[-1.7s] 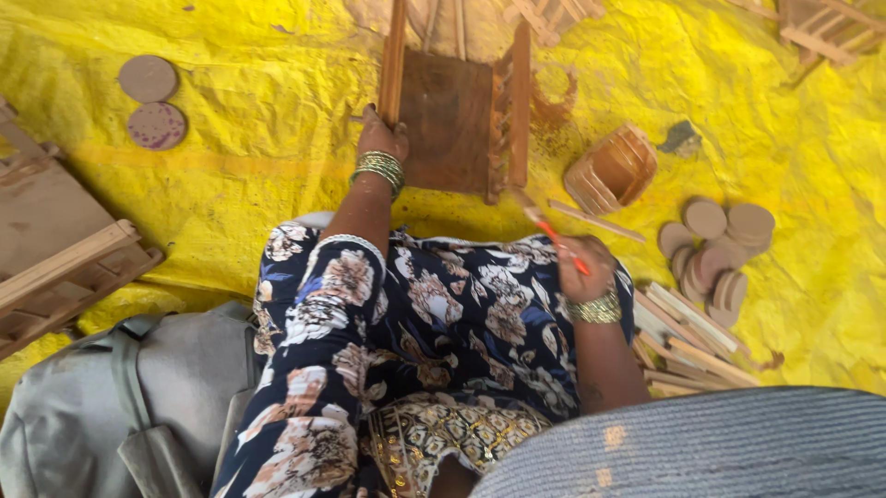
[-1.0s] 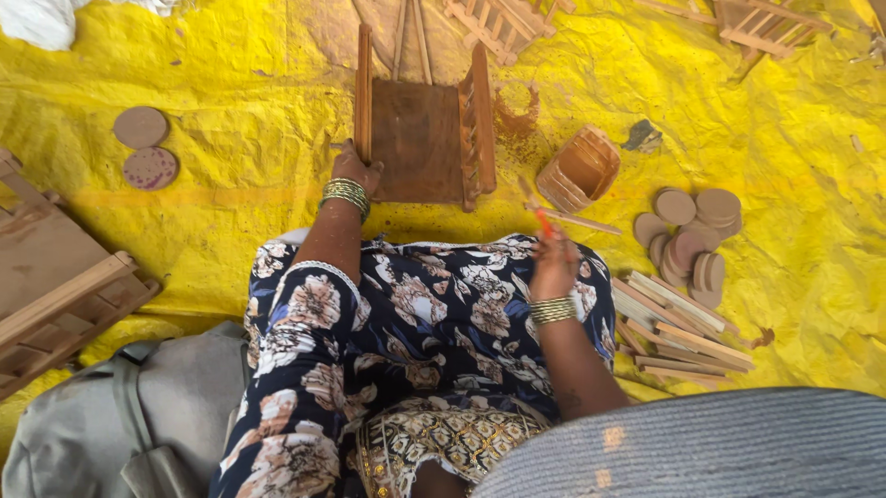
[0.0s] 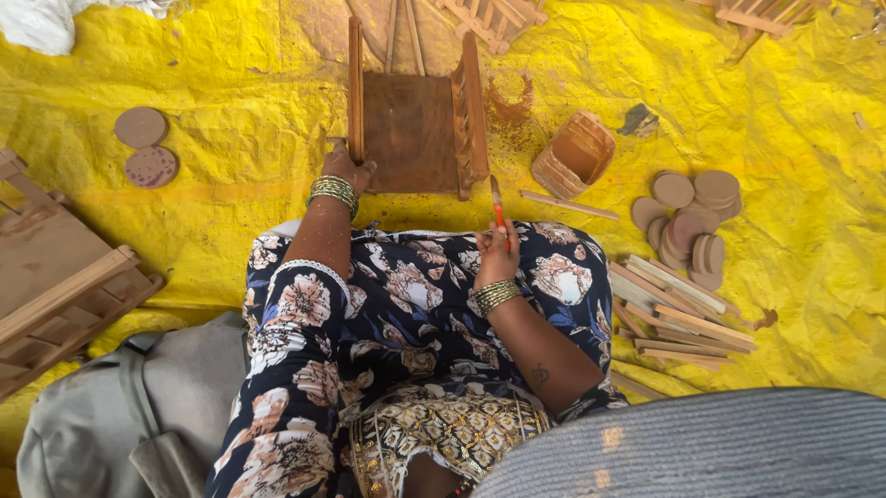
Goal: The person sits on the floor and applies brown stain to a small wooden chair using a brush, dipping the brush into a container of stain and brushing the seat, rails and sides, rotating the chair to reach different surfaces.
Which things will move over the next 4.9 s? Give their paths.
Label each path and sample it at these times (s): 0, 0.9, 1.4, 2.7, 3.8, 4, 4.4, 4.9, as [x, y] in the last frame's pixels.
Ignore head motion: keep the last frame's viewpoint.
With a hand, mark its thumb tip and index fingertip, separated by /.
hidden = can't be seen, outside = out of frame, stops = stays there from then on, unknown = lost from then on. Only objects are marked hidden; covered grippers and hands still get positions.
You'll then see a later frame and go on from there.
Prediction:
small stained wooden chair with rails: [411, 133] [412, 133] [421, 131] [429, 132] [397, 148] [381, 155] [333, 170] [300, 170]
orange-handled paintbrush: [498, 213] [470, 214] [474, 200] [489, 194] [526, 142] [511, 135] [457, 133] [414, 114]
left hand: [378, 161]/[336, 130] [382, 167]/[340, 134] [398, 168]/[350, 129] [410, 176]/[367, 139] [362, 190]/[317, 149] [336, 185]/[294, 153] [252, 184]/[236, 173] [215, 181]/[195, 166]
right hand: [501, 220]/[504, 210] [477, 216]/[478, 208] [467, 228]/[467, 211] [485, 224]/[482, 197] [538, 144]/[539, 135] [531, 133]/[523, 127] [480, 134]/[470, 128] [424, 125]/[423, 111]

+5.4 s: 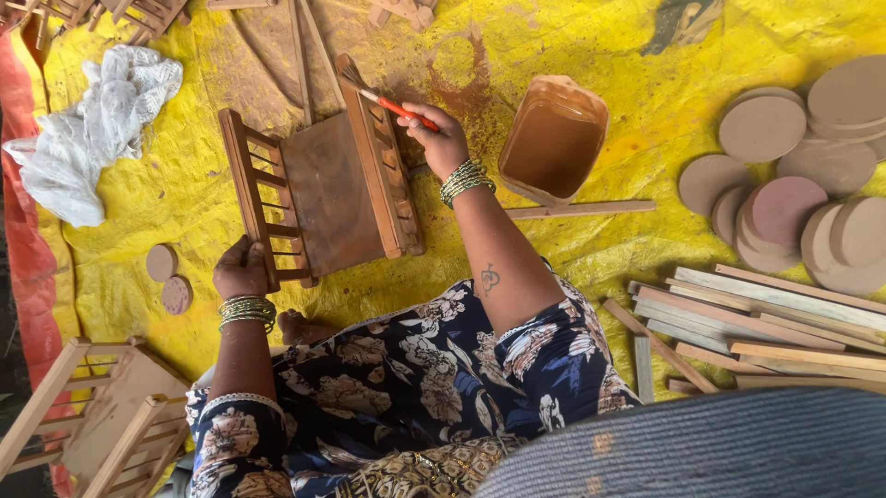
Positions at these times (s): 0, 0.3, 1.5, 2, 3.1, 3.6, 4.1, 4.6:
small stained wooden chair with rails: [330, 192] [327, 194] [343, 170] [349, 166] [368, 173] [364, 189] [336, 201] [322, 203]
orange-handled paintbrush: [392, 107] [394, 122] [441, 196] [462, 217] [487, 135] [467, 93] [412, 95] [389, 106]
left hand: [260, 236]/[244, 230] [262, 239]/[246, 233] [282, 214]/[269, 208] [290, 206]/[273, 197] [324, 231]/[295, 224] [312, 251]/[299, 256] [281, 264]/[261, 278] [262, 266]/[244, 275]
right hand: [406, 113]/[400, 96] [417, 126]/[409, 114] [467, 204]/[459, 194] [489, 223]/[481, 214] [509, 107]/[506, 116] [499, 78]/[479, 76] [444, 88]/[418, 92] [417, 93]/[397, 101]

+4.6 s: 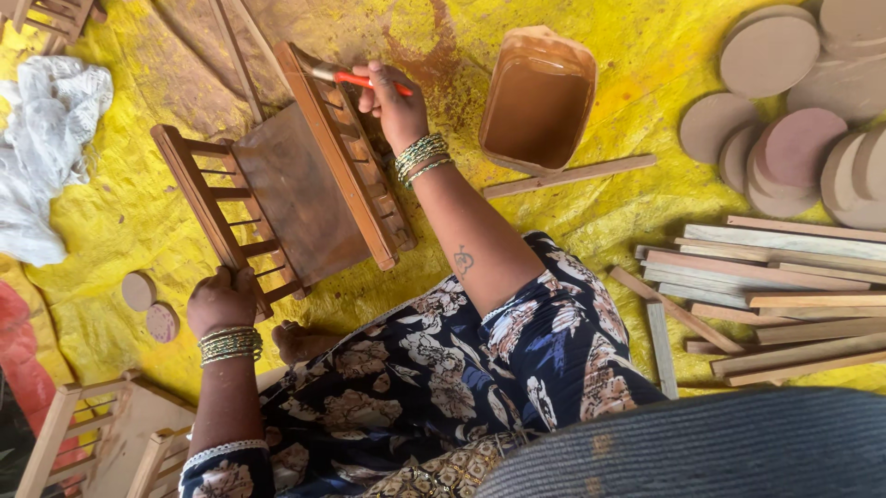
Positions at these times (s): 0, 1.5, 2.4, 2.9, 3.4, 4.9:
small stained wooden chair with rails: [299, 194] [295, 192] [299, 188] [312, 172] [305, 180] [295, 182]
orange-handled paintbrush: [350, 79] [384, 94] [398, 131] [424, 200] [425, 221] [434, 194]
left hand: [249, 269]/[232, 281] [240, 268]/[227, 282] [251, 263]/[236, 279] [267, 241]/[249, 257] [257, 254]/[242, 270] [244, 262]/[232, 273]
right hand: [378, 60]/[357, 71] [416, 62]/[396, 82] [407, 86]/[402, 117] [412, 174]/[416, 202] [412, 191]/[422, 212] [415, 191]/[428, 209]

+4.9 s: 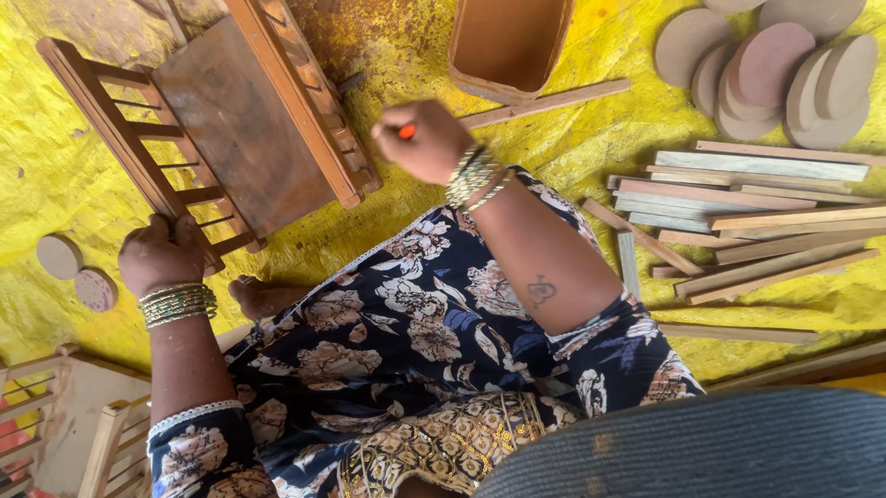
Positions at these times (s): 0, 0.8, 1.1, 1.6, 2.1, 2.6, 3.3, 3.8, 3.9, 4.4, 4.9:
orange-handled paintbrush: [395, 136] [390, 144] [380, 148] [387, 143] [400, 139] [409, 144] [366, 116] [366, 111] [382, 96] [388, 93] [390, 87]
right hand: [374, 133]/[388, 153] [372, 132]/[384, 148] [363, 140]/[377, 154] [381, 120]/[382, 140] [396, 113]/[400, 136] [400, 115]/[406, 138] [347, 104]/[358, 120] [361, 89]/[363, 110] [390, 70]/[385, 86] [400, 61]/[395, 80] [401, 59]/[397, 81]

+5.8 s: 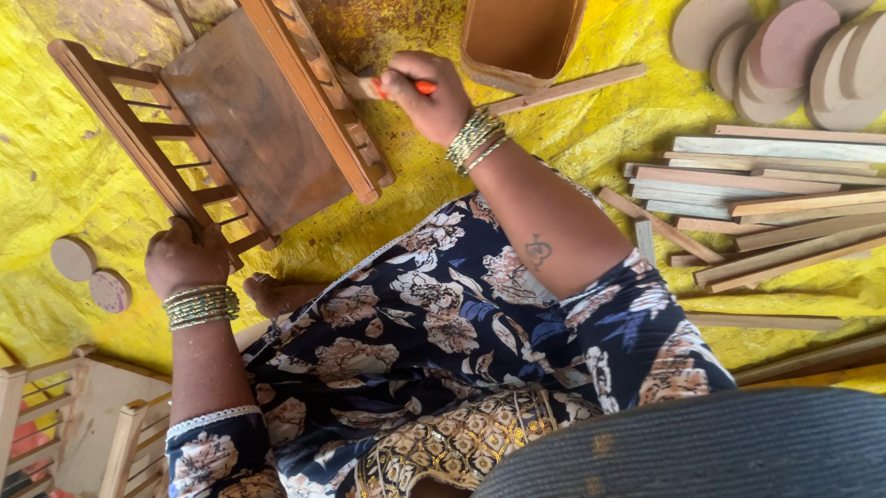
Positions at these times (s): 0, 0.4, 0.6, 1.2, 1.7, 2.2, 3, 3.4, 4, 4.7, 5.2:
small stained wooden chair with rails: [249, 122] [255, 120] [258, 118] [269, 109] [255, 121] [235, 130] [240, 118] [241, 132] [235, 158] [241, 153] [245, 148]
orange-handled paintbrush: [388, 86] [388, 95] [391, 123] [416, 112] [398, 141] [365, 116] [384, 77] [394, 83] [349, 126] [340, 111] [364, 102]
left hand: [217, 227]/[186, 225] [222, 224]/[182, 216] [228, 222]/[185, 213] [235, 215]/[196, 204] [221, 227]/[191, 223] [202, 231]/[175, 227] [344, 189]/[304, 163] [353, 192]/[321, 185] [329, 258]/[295, 229] [337, 243]/[298, 216] [347, 239]/[311, 217]
right hand: [384, 80]/[400, 98] [384, 89]/[395, 101] [380, 111]/[393, 126] [403, 105]/[415, 121] [389, 126]/[395, 139] [364, 98]/[366, 117] [390, 57]/[392, 82] [396, 62]/[399, 83] [351, 128]/[344, 128] [351, 116]/[342, 114] [372, 106]/[368, 107]

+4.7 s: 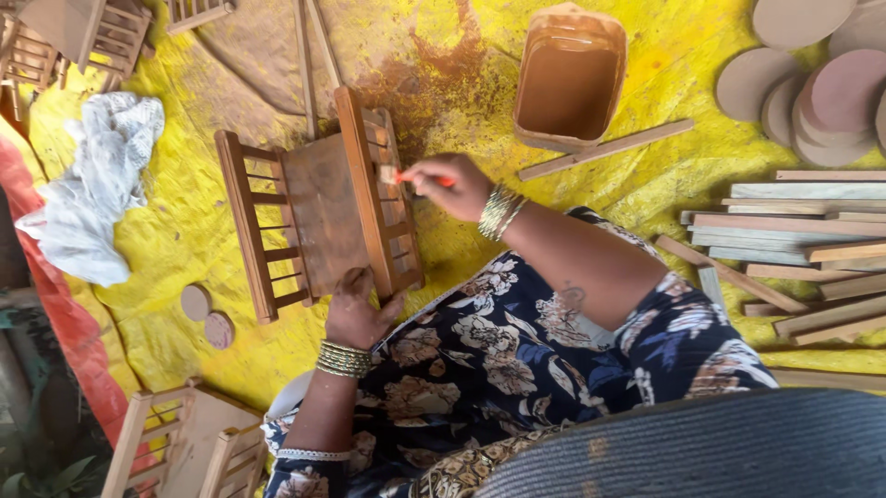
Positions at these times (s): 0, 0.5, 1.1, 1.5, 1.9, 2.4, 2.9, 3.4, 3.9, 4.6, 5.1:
small stained wooden chair with rails: [325, 214] [329, 211] [339, 205] [340, 203] stops
orange-handled paintbrush: [408, 176] [429, 167] [432, 173] [429, 189] [447, 142] [438, 169] [442, 152] [435, 156] [431, 157] [449, 124] [445, 181]
left hand: [402, 294]/[369, 269] [412, 289]/[380, 269] [426, 278]/[391, 259] [426, 278]/[389, 252] [427, 278]/[393, 255] [428, 278]/[394, 254] [429, 277]/[393, 253] [428, 279]/[394, 258] [427, 280]/[392, 258] [425, 278]/[391, 258] [427, 270]/[392, 249]
right hand: [418, 179]/[410, 178] [436, 170]/[433, 171] [440, 181]/[435, 176] [441, 198]/[435, 195] [465, 161]/[459, 157] [453, 178]/[444, 173] [448, 161]/[443, 158] [447, 164]/[441, 156] [444, 163]/[435, 158] [453, 141]/[448, 126] [454, 186]/[448, 181]

